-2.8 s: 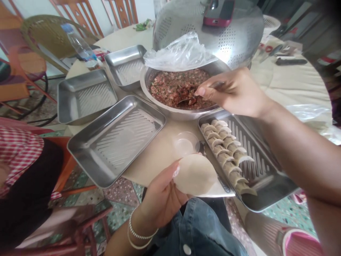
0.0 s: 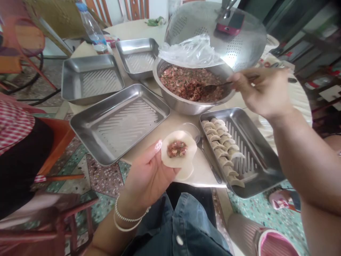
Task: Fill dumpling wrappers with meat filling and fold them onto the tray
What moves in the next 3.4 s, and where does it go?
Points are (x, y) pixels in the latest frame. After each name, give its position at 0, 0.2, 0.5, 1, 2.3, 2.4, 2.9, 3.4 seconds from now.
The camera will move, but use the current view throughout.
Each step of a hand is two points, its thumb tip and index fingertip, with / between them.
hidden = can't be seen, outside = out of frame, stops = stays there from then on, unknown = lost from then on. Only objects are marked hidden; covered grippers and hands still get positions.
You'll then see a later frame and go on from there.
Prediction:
long metal spoon: (229, 83) (226, 83) (222, 82) (228, 76) (225, 82) (221, 83) (236, 73) (233, 83)
round dumpling wrapper: (178, 149) (180, 149) (182, 149) (182, 147) (183, 149) (183, 148) (181, 148) (188, 156)
left hand: (163, 139)/(184, 134) (165, 139)/(186, 135) (167, 140)/(186, 135) (169, 140)/(188, 134) (169, 140)/(189, 135) (169, 140)/(188, 136) (167, 140)/(186, 135) (175, 145)/(193, 141)

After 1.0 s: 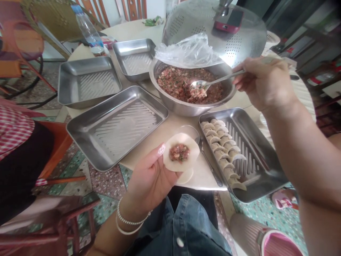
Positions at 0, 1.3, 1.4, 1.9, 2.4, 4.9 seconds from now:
long metal spoon: (226, 78) (223, 84) (220, 85) (235, 74) (232, 85) (221, 108)
round dumpling wrapper: (181, 152) (181, 153) (181, 153) (179, 154) (186, 161) (158, 164)
left hand: (166, 144)/(186, 138) (167, 144)/(187, 140) (167, 145)/(186, 140) (164, 145)/(184, 139) (173, 150)/(191, 145) (143, 158)/(157, 142)
right hand: (240, 62)/(233, 71) (226, 75)/(225, 85) (220, 75)/(222, 89) (253, 59)/(248, 64) (237, 76)/(233, 86) (192, 155)/(188, 135)

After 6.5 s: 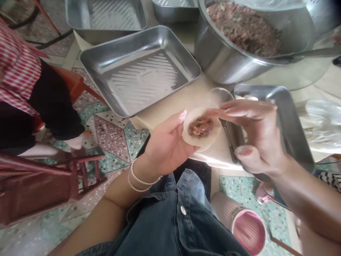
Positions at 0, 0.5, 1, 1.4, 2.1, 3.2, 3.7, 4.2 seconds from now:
round dumpling wrapper: (201, 127) (191, 125) (198, 123) (203, 131) (205, 133) (221, 156) (227, 133) (222, 141)
left hand: (186, 112)/(212, 112) (174, 107)/(205, 105) (169, 101)/(222, 106) (176, 103)/(229, 108) (177, 105)/(226, 111) (218, 132)/(264, 144) (194, 116)/(233, 113) (206, 129)/(246, 135)

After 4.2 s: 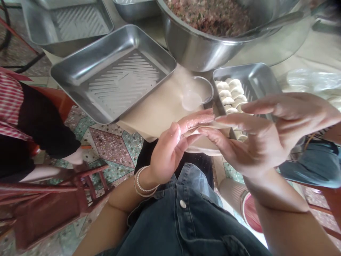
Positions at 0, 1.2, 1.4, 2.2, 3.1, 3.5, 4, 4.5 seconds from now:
round dumpling wrapper: (196, 129) (197, 128) (197, 135) (187, 140) (192, 129) (194, 134) (190, 131) (195, 137)
left hand: (175, 120)/(217, 118) (213, 149)/(209, 111) (210, 146)/(212, 115) (210, 143)/(212, 116) (195, 126)/(202, 124) (196, 126)/(190, 104) (197, 128)/(205, 128) (192, 130)/(199, 105)
right hand: (205, 137)/(215, 113) (203, 130)/(205, 121) (205, 132)/(204, 115) (195, 140)/(190, 140) (189, 168)/(203, 110) (191, 168)/(196, 120) (187, 176)/(208, 114) (207, 135)/(207, 130)

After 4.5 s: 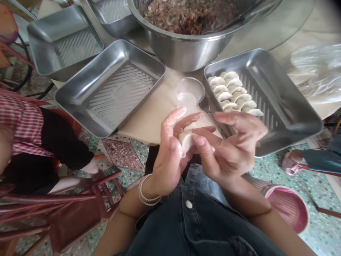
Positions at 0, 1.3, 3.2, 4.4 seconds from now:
round dumpling wrapper: (188, 141) (207, 156) (260, 122) (260, 122)
round dumpling wrapper: hidden (184, 130) (184, 130) (190, 135)
left hand: (175, 138)/(184, 110) (198, 130)/(221, 153) (176, 125)/(174, 115) (190, 141)/(184, 118)
right hand: (199, 138)/(197, 134) (204, 170)/(194, 176) unknown

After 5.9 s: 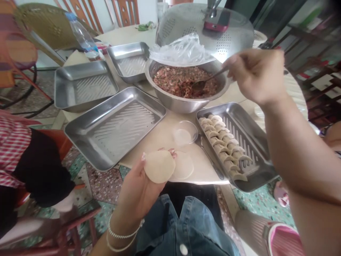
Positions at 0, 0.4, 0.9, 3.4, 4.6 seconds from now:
long metal spoon: (221, 73) (210, 79) (212, 75) hidden hidden
round dumpling wrapper: (160, 166) (162, 162) (153, 155) (180, 156) (184, 165)
left hand: (146, 152)/(165, 149) (149, 151)/(166, 146) (139, 146)/(149, 136) (160, 147)/(177, 134) (163, 148)/(189, 142)
right hand: (229, 55)/(223, 68) (219, 60)/(213, 73) (230, 54)/(224, 60) unknown

